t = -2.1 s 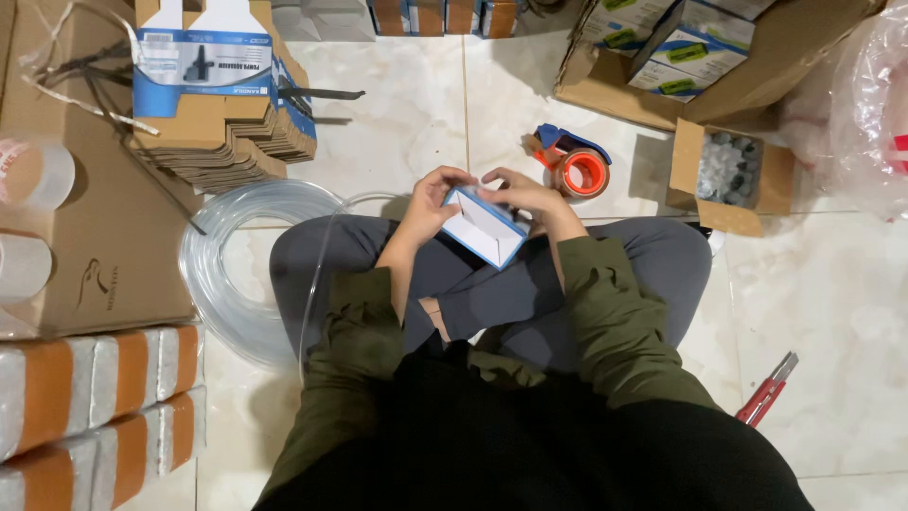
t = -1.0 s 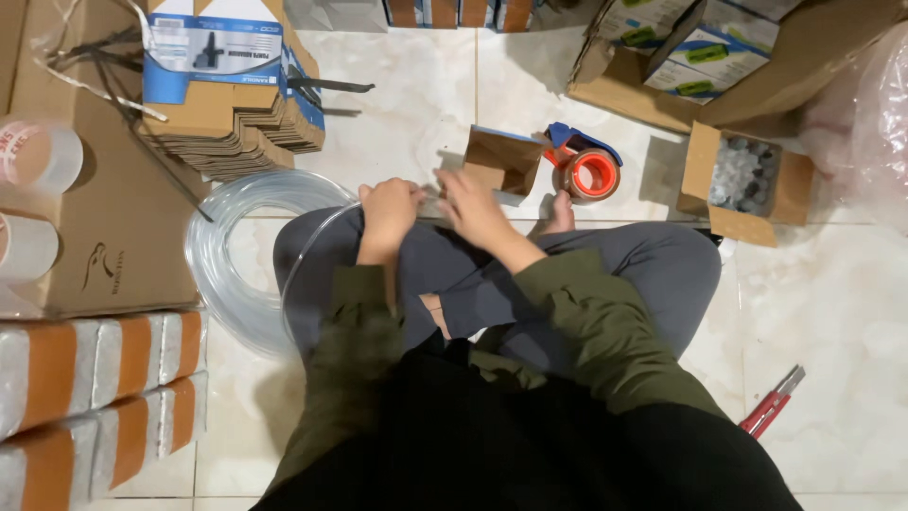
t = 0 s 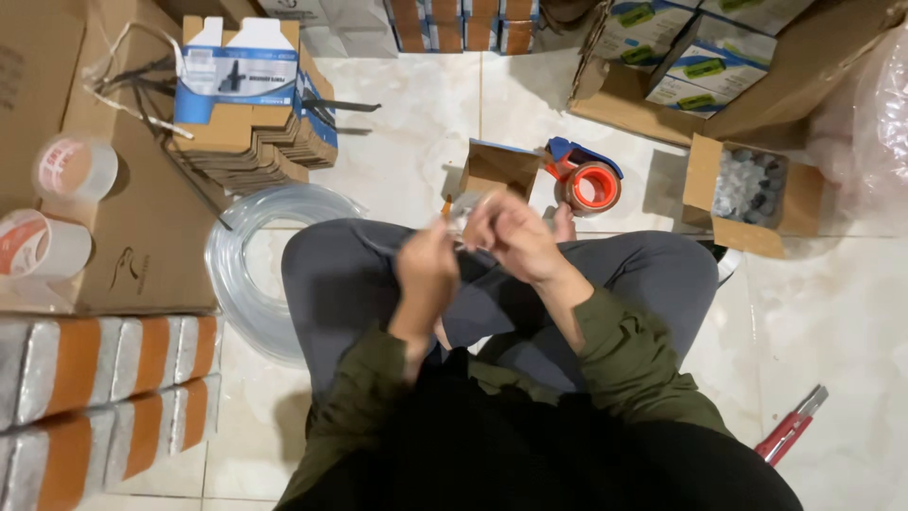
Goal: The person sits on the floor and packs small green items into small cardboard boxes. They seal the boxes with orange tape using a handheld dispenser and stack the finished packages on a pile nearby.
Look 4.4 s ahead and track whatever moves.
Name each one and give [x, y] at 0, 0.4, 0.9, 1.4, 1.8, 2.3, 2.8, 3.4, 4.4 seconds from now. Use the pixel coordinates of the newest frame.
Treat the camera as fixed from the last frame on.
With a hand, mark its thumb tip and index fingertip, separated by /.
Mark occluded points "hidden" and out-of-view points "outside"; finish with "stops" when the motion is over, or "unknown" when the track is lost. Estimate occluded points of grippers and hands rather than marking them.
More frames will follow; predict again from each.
short clear plastic tube: [461, 223] [473, 207] [493, 189] [494, 179] [519, 184] [502, 199] hidden hidden hidden
small dark plastic fitting: hidden hidden hidden hidden hidden hidden [599, 162] [544, 174] hidden
left hand: [448, 234]/[449, 226] [480, 216]/[469, 199] [470, 178]/[504, 167] [496, 165]/[495, 148] [523, 201]/[515, 188] [508, 211]/[504, 213] [519, 219]/[515, 209] [527, 222]/[511, 210] [515, 201]/[514, 184]
right hand: [500, 213]/[471, 218] [486, 206]/[476, 205] [505, 202]/[485, 201] [562, 164]/[564, 154] [795, 197]/[793, 191] [768, 222]/[793, 202] [593, 173]/[598, 152] [540, 176]/[531, 172] [679, 79]/[712, 32]

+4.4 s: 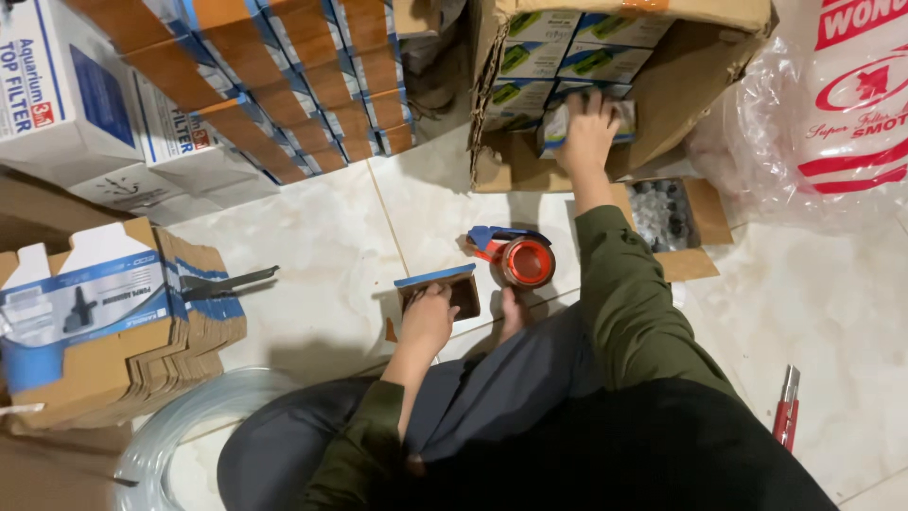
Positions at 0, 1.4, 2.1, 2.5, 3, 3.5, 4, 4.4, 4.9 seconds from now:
small blue cardboard box: [438, 294] hidden [427, 337] stops
white and green product box: [586, 124] [384, 403] [405, 393] [368, 371] [373, 368] [402, 368] [359, 338] [326, 373] [318, 341]
green aquarium pump: hidden hidden [419, 387] [368, 367] [397, 351] [428, 332] [422, 356] [418, 371] [408, 366]
left hand: [455, 307]/[447, 288] [404, 391]/[352, 363] [426, 402]/[372, 351] [397, 397]/[328, 341] [394, 376]/[349, 330] [404, 409]/[355, 327] [364, 372]/[275, 344] [288, 388]/[222, 370] [264, 355]/[291, 322]
right hand: [559, 146]/[573, 104] [389, 438]/[376, 384] [455, 363]/[487, 336] [433, 362]/[377, 356] [417, 392]/[427, 370] [444, 347]/[420, 312] [423, 315]/[397, 315] [398, 351]/[379, 341] [421, 365]/[384, 342]

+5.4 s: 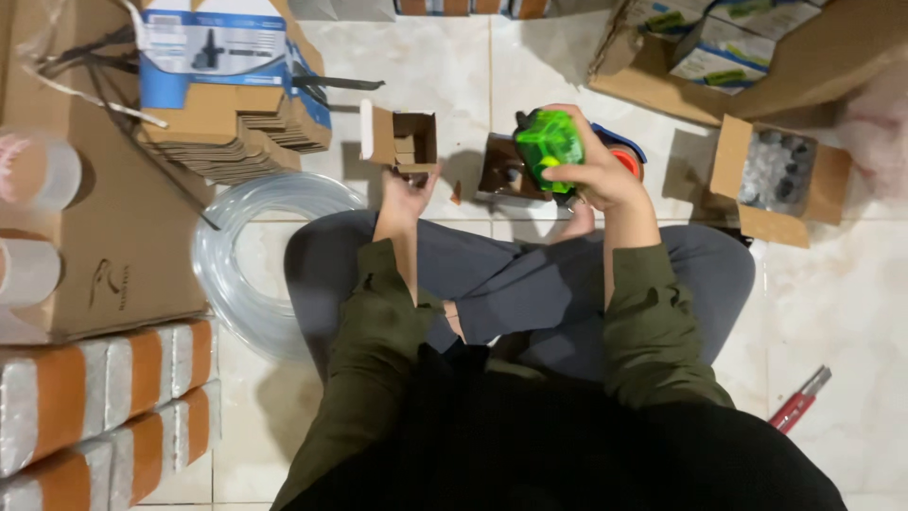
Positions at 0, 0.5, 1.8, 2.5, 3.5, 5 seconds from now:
small blue cardboard box: [508, 169] [508, 169] [534, 126] [526, 142] [491, 147] [485, 105]
white and green product box: [404, 142] [399, 109] stops
green aquarium pump: [548, 149] [519, 187] [511, 180] [509, 175] hidden hidden
blue and orange tape dispenser: [619, 156] [619, 156] [619, 156] [619, 156] [619, 156] [531, 140]
left hand: [390, 156]/[411, 155] [428, 192]/[426, 193] [481, 165]/[483, 142] [465, 159]/[477, 152] [473, 164]/[469, 142] [461, 160]/[485, 110]
right hand: [542, 186]/[547, 111] [522, 222]/[497, 167] [516, 189]/[515, 167] [562, 184]/[571, 182] [501, 180]/[485, 158] [538, 167]/[524, 127]

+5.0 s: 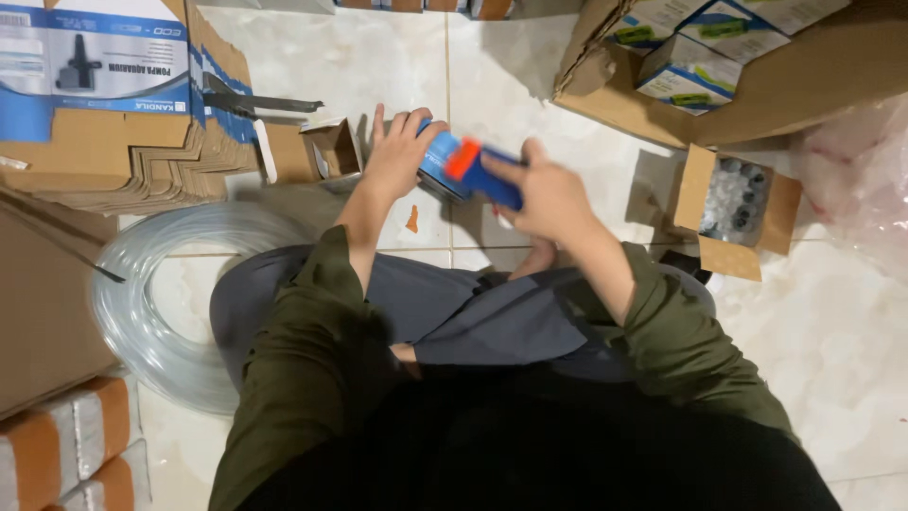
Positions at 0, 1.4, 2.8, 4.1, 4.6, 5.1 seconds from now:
small blue cardboard box: [441, 159] [447, 168] [454, 183] [428, 166] [459, 172] [456, 234]
blue and orange tape dispenser: [492, 176] [491, 174] [501, 201] [523, 178] [567, 183] [567, 183]
left hand: [414, 182]/[440, 129] [462, 217]/[472, 146] [446, 224]/[472, 162] [454, 203]/[471, 148] [474, 214]/[466, 216] [447, 262]/[417, 181]
right hand: [501, 210]/[485, 162] [502, 215]/[487, 157] [517, 237]/[492, 184] [524, 200]/[512, 141] [563, 157]/[542, 102] [471, 290]/[471, 214]

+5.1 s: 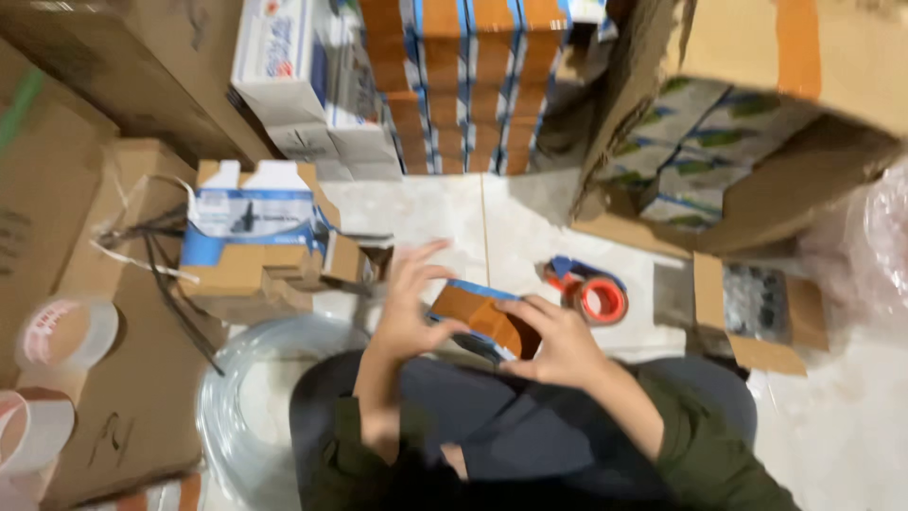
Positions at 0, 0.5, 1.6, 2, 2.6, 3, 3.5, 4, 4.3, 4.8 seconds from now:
small blue cardboard box: [485, 319] [459, 5] outside outside outside outside hidden hidden hidden hidden
white and green product box: [360, 263] [360, 263] [403, 278] [562, 81] hidden hidden hidden hidden hidden hidden
small blue cardboard box: [250, 217] [242, 214] [220, 218] [235, 218] [421, 238] [473, 294] [484, 319] [479, 324] [484, 327] [484, 356]
left hand: [478, 334]/[455, 276] [312, 253]/[287, 234] [259, 245]/[250, 243] [251, 260]/[251, 259] [343, 262]/[335, 258] [455, 297]/[414, 242] [423, 304]/[444, 293] [463, 322]/[444, 288] [470, 325]/[459, 292] [471, 337]/[480, 324]
right hand: [501, 370]/[496, 304] [444, 69]/[502, 1] [426, 260]/[416, 249] [606, 117]/[652, 94] [500, 269]/[521, 211] [505, 334]/[496, 301] [513, 315]/[530, 289] [503, 328]/[488, 328] [492, 326]/[493, 301] [487, 349]/[502, 331]

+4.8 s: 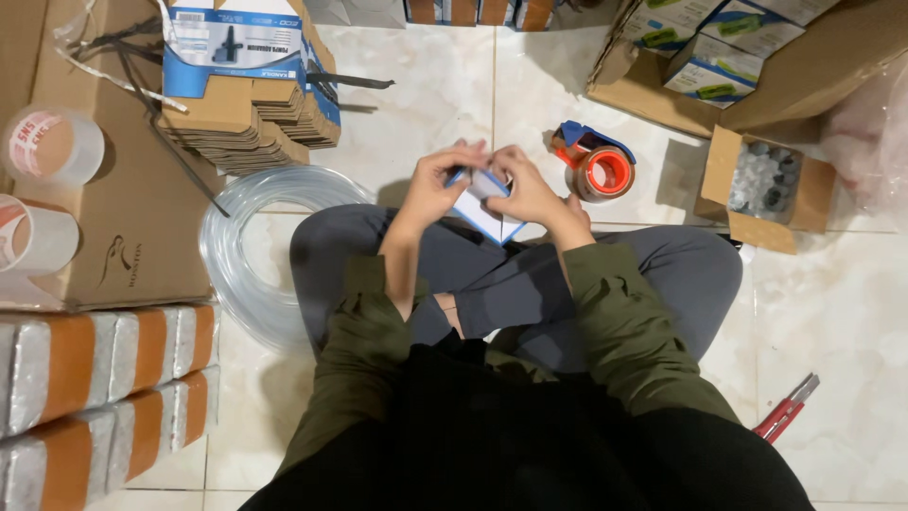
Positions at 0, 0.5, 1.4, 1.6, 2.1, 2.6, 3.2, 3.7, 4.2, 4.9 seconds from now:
small blue cardboard box: [487, 203] [484, 170] [479, 184] stops
short clear plastic tube: hidden hidden hidden [261, 191] [355, 250] [529, 202] [593, 231] [630, 196] [579, 194] [493, 196]
left hand: [475, 182]/[486, 166] [436, 170]/[430, 125] [273, 186]/[265, 182] [265, 188]/[261, 188] [356, 244]/[338, 258] [497, 234]/[507, 222] [561, 263]/[560, 252] [582, 239]/[587, 229] [633, 191]/[576, 199] [481, 162]/[485, 169]
right hand: [490, 201]/[507, 181] [487, 198]/[494, 146] [477, 217]/[469, 208] [470, 216]/[466, 203] [406, 255]/[393, 202] [620, 172]/[633, 140] [651, 192]/[650, 160] [674, 191]/[656, 151] [600, 146]/[575, 190] [811, 174]/[818, 165]

